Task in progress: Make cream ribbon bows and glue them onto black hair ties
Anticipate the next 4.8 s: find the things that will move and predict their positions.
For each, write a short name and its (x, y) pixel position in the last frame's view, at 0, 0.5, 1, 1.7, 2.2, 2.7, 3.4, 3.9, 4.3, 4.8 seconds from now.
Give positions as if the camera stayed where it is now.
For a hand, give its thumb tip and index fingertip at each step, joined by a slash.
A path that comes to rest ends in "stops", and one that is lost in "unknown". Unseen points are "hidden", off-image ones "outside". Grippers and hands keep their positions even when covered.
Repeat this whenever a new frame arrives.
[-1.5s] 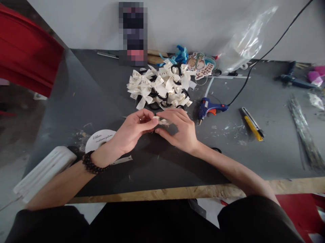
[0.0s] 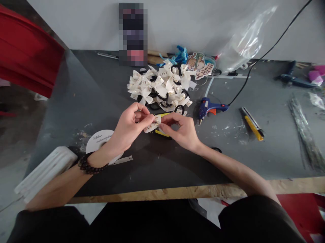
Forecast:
left hand: (158, 116)/(149, 116) (164, 124)/(157, 111) (152, 111)/(150, 109) (163, 128)/(161, 122) (161, 127)/(159, 125) (157, 128)/(159, 122) (157, 126)/(158, 123) (157, 125)/(158, 122) (159, 126)/(161, 123) (163, 126)/(159, 121)

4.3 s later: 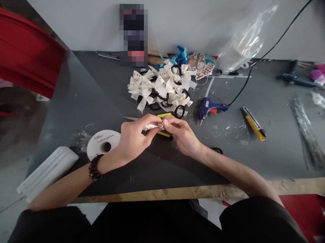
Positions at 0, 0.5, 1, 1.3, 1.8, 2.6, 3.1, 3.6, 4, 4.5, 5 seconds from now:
left hand: (160, 126)/(162, 123) (163, 126)/(159, 121) (165, 131)/(160, 128) (166, 131)/(162, 127) (163, 122)/(161, 126) (165, 127)/(162, 130) (162, 127)/(161, 128) (163, 125)/(158, 122) (163, 126)/(159, 124) (162, 127)/(160, 126) (167, 132)/(162, 130)

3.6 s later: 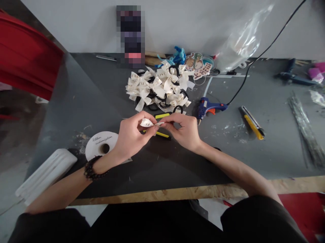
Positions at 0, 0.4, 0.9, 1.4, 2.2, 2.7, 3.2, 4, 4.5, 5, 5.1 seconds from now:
cream ribbon bow: (154, 124) (155, 125) (155, 125) (158, 129) (151, 119) (154, 125) (155, 125) (155, 123) (156, 126) (158, 127) (159, 127)
left hand: (161, 126)/(156, 123) (160, 127)/(157, 125) (160, 128)/(158, 127) (164, 133)/(160, 131) (154, 119)/(146, 117) (163, 129)/(153, 123) (164, 131)/(156, 124) (161, 126)/(157, 123) (162, 128)/(159, 126) (161, 128)/(159, 129) (160, 126)/(157, 128)
right hand: (161, 123)/(159, 124) (162, 124)/(161, 125) (163, 122)/(162, 126) (163, 122)/(160, 123) (156, 132)/(155, 121) (163, 123)/(159, 119) (165, 120)/(161, 117) (162, 123)/(161, 114) (166, 125)/(157, 124) (165, 123)/(161, 123) (165, 123)/(162, 125)

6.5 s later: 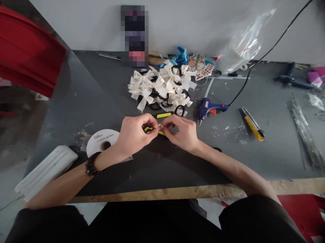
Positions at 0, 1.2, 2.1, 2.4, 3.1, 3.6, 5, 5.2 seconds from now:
cream ribbon bow: (160, 128) (155, 129) (155, 126) (158, 129) (158, 131) (158, 132) (164, 135) (165, 134)
left hand: (159, 128)/(156, 129) (161, 120)/(154, 125) (160, 129)/(160, 109) (162, 129)/(161, 116) (164, 132)/(158, 130) (163, 135)/(159, 134) (164, 135)/(162, 143) (168, 134)/(163, 146)
right hand: (165, 126)/(163, 127) (158, 129)/(161, 117) (161, 125)/(162, 124) (164, 122)/(166, 124) (161, 124)/(167, 121) (159, 126)/(168, 118) (163, 122)/(165, 128) (164, 120)/(165, 126)

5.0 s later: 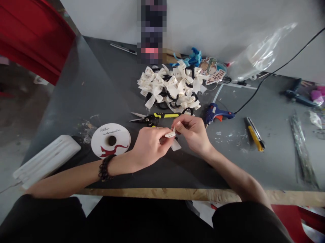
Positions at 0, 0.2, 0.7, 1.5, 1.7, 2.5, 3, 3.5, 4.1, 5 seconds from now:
cream ribbon bow: (173, 136) (174, 135) (167, 130) (173, 119) (171, 122) (171, 124) (168, 120) (168, 120) (169, 121) (170, 126)
left hand: (172, 135)/(169, 143) (178, 135)/(171, 146) (173, 135)/(170, 133) (175, 120)/(169, 121) (173, 119)/(167, 126) (171, 116)/(166, 125) (173, 121)/(169, 121) (172, 119)/(165, 124) (173, 122)/(171, 123) (174, 125)/(170, 126)
right hand: (174, 123)/(174, 128) (175, 121)/(175, 127) (172, 124)/(173, 117) (174, 123)/(177, 116) (171, 125)/(172, 120) (169, 128)/(177, 116) (175, 123)/(178, 112) (174, 124)/(176, 112) (176, 125)/(178, 114) (177, 126)/(172, 119)

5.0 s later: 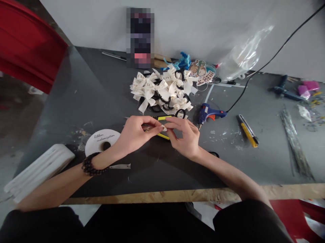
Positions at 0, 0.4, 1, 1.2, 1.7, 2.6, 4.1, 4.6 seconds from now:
cream ribbon bow: (162, 128) (160, 126) (161, 130) (159, 133) (160, 133) (159, 128) (156, 121) (159, 121)
left hand: (166, 127)/(163, 129) (162, 122)/(160, 126) (162, 126)/(160, 132) (159, 129)/(157, 135) (164, 131)/(162, 130) (159, 125)/(156, 133) (160, 121)/(157, 110) (162, 123)/(157, 116)
right hand: (169, 128)/(164, 122) (159, 135)/(162, 116) (161, 134)/(164, 119) (158, 137)/(160, 120) (157, 137)/(161, 116) (161, 134)/(164, 118) (160, 131)/(164, 131) (162, 129)/(166, 134)

